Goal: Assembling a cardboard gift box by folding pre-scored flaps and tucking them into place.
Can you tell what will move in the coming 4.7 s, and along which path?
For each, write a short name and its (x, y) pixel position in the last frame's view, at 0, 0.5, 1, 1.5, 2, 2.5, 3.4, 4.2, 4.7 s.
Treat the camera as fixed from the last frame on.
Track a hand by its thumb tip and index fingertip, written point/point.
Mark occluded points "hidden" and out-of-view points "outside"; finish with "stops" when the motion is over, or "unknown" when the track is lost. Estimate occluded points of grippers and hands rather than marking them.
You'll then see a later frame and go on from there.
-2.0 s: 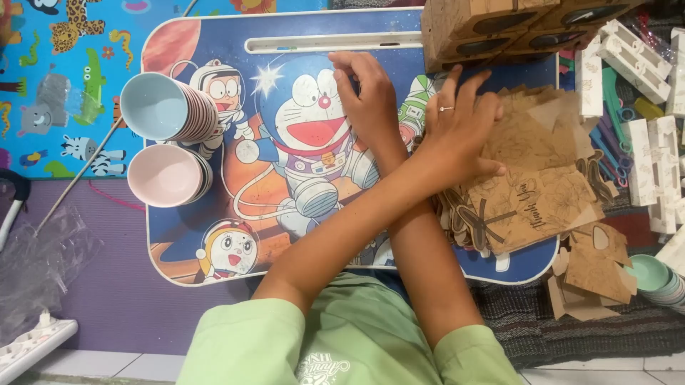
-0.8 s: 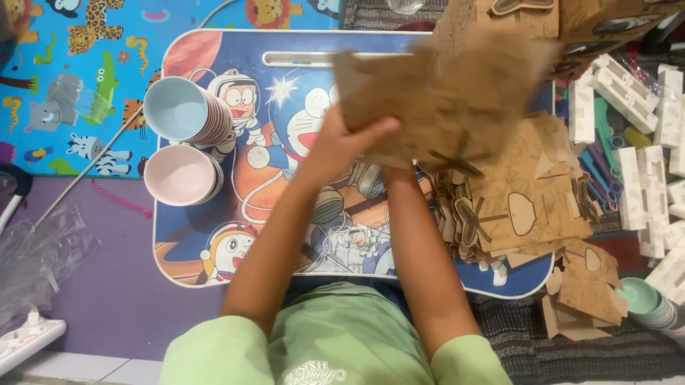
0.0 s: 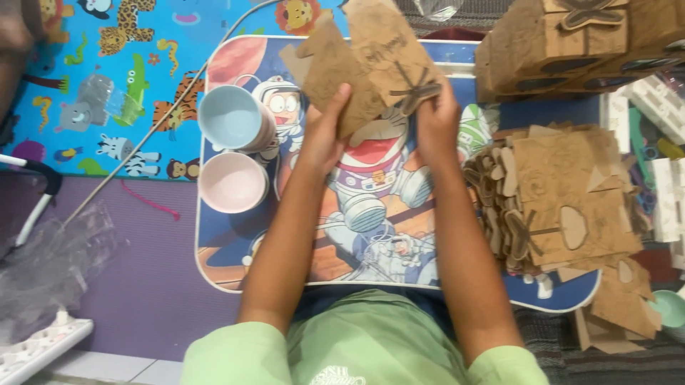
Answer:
brown cardboard "Thank You" gift box: (366, 71) (388, 77) (386, 79) (385, 78) (385, 80) (385, 79) (395, 79) (384, 89) (382, 89)
left hand: (347, 80)/(337, 76) (369, 96)/(358, 80) (367, 96)/(354, 79) (367, 97)/(356, 78) (368, 98)/(356, 82) (373, 102)/(360, 81) (348, 91)/(338, 65) (355, 90)/(351, 97) (361, 92)/(351, 83)
right hand: (422, 94)/(417, 79) (449, 76)/(447, 62) (446, 76)/(447, 51) (441, 80)/(445, 57) (440, 81)/(445, 60) (435, 81)/(441, 61) (450, 73)/(457, 60) (443, 77)/(446, 63) (438, 79)/(440, 60)

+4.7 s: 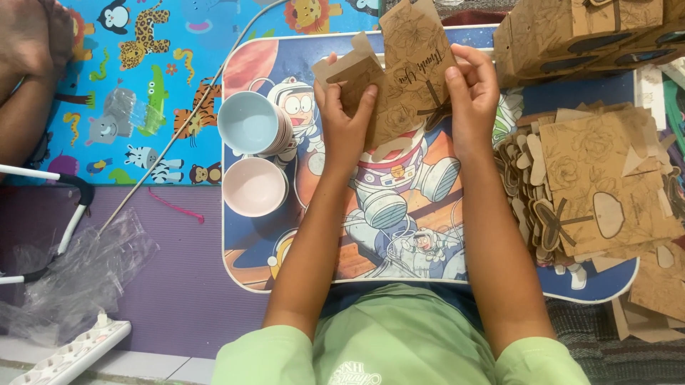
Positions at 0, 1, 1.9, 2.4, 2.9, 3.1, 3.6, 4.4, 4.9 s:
brown cardboard "Thank You" gift box: (393, 83) (391, 88) (396, 99) (396, 102) (396, 107) (395, 106) (404, 92) stops
left hand: (371, 88)/(360, 79) (375, 92)/(362, 87) (382, 101)/(366, 112) (382, 101)/(367, 109) (376, 94)/(364, 103) (375, 94)/(362, 104) (372, 91)/(334, 58) (396, 103)/(350, 58) (401, 106)/(355, 59)
right hand: (450, 70)/(453, 50) (449, 72)/(452, 63) (451, 74)/(448, 46) (449, 74)/(449, 62) (457, 68)/(448, 78) (445, 75)/(446, 70) (454, 68)/(461, 68) (434, 76)/(447, 77) (436, 75)/(451, 81)

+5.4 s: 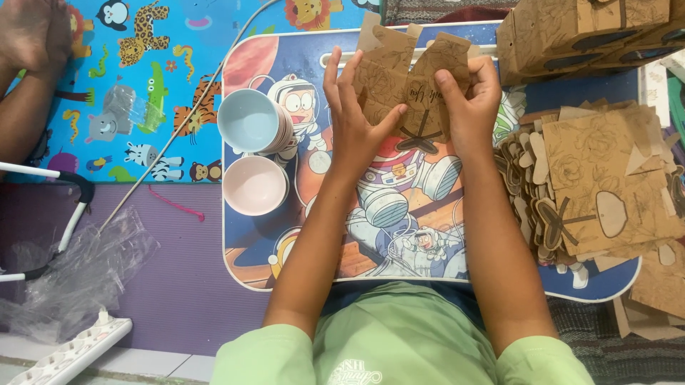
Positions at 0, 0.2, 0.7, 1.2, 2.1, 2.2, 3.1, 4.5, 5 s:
brown cardboard "Thank You" gift box: (411, 88) (411, 88) (413, 85) (413, 85) (415, 85) (415, 85) (415, 85) (403, 110) (403, 115)
left hand: (403, 104)/(360, 56) (403, 104)/(360, 56) (395, 102)/(360, 57) (401, 104)/(358, 57) (412, 108)/(367, 59) (414, 109)/(368, 59) (396, 100)/(363, 55) (359, 85)/(356, 90) (361, 87)/(358, 93)
right hand: (440, 71)/(455, 78) (440, 71)/(455, 79) (444, 70)/(458, 76) (444, 70)/(457, 74) (443, 71)/(457, 78) (443, 71)/(456, 77) (449, 67)/(456, 67) (455, 68)/(451, 85) (450, 68)/(456, 96)

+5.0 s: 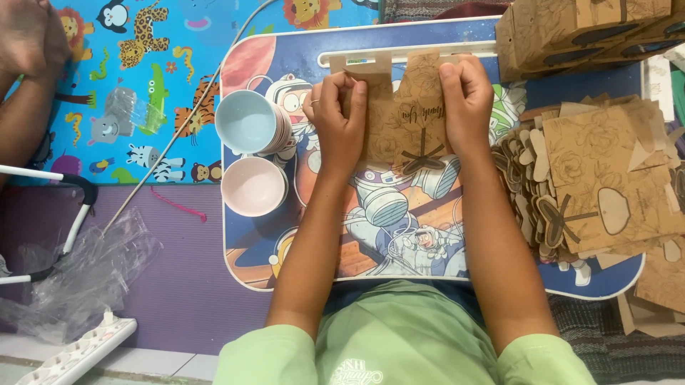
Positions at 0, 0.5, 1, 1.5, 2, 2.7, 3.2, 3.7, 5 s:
brown cardboard "Thank You" gift box: (400, 113) (406, 97) (409, 93) (413, 93) (417, 91) (416, 91) (413, 101) (420, 106) (420, 107)
left hand: (358, 85)/(354, 92) (397, 98)/(359, 57) (410, 106)/(362, 60) (412, 110)/(367, 60) (416, 115)/(375, 62) (365, 88)/(366, 55) (376, 89)/(375, 61) (379, 89)/(396, 68) (379, 97)/(387, 60)
right hand: (447, 65)/(454, 93) (465, 58)/(463, 85) (470, 58)/(464, 82) (470, 58)/(465, 83) (472, 57)/(467, 82) (481, 56)/(467, 75) (471, 60)/(457, 69) (476, 57)/(455, 67) (477, 57)/(463, 58)

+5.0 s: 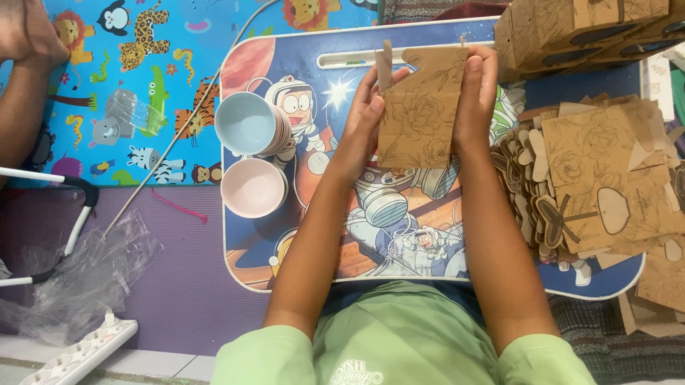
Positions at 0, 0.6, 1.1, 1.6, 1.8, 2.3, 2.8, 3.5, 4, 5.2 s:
brown cardboard "Thank You" gift box: (420, 108) (409, 104) (390, 84) (353, 62) (364, 62) (379, 60) (414, 54) (404, 56) (398, 57) (389, 58)
left hand: (379, 98)/(387, 61) (369, 93)/(377, 62) (359, 101)/(330, 56) (375, 108)/(301, 76) (386, 114)/(311, 84) (383, 114)/(315, 84) (358, 95)/(333, 58) (375, 99)/(336, 50) (388, 107)/(331, 60) (376, 97)/(338, 58)
right hand: (477, 58)/(463, 59) (475, 59)/(460, 51) (475, 60)/(458, 53) (381, 127)/(411, 50) (377, 120)/(430, 47) (383, 117)/(450, 39) (437, 95)/(436, 57) (439, 87)/(459, 33) (447, 79)/(459, 32) (444, 75)/(439, 58)

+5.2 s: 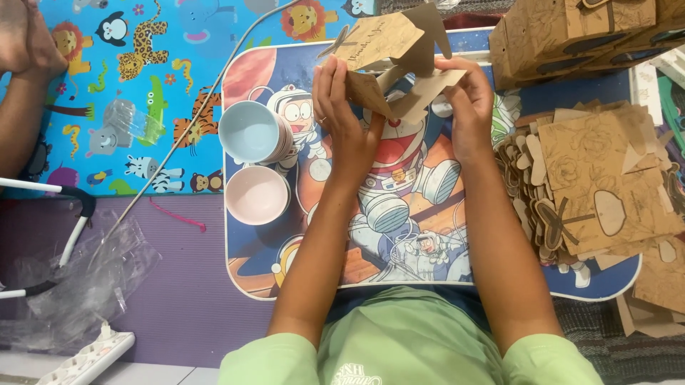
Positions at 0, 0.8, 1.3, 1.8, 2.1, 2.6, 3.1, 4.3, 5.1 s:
left hand: (378, 104)/(342, 67) (377, 107)/(341, 66) (379, 107)/(344, 66) (383, 110)/(353, 67) (385, 111)/(358, 68) (389, 116)/(359, 68) (388, 114)/(361, 69) stops
right hand: (445, 82)/(440, 66) (439, 78)/(435, 65) (440, 77)/(436, 69) (441, 75)/(437, 68) (438, 76)/(435, 65) (429, 80)/(441, 67) (428, 82)/(447, 61) (431, 82)/(437, 68) (432, 78)/(435, 60)

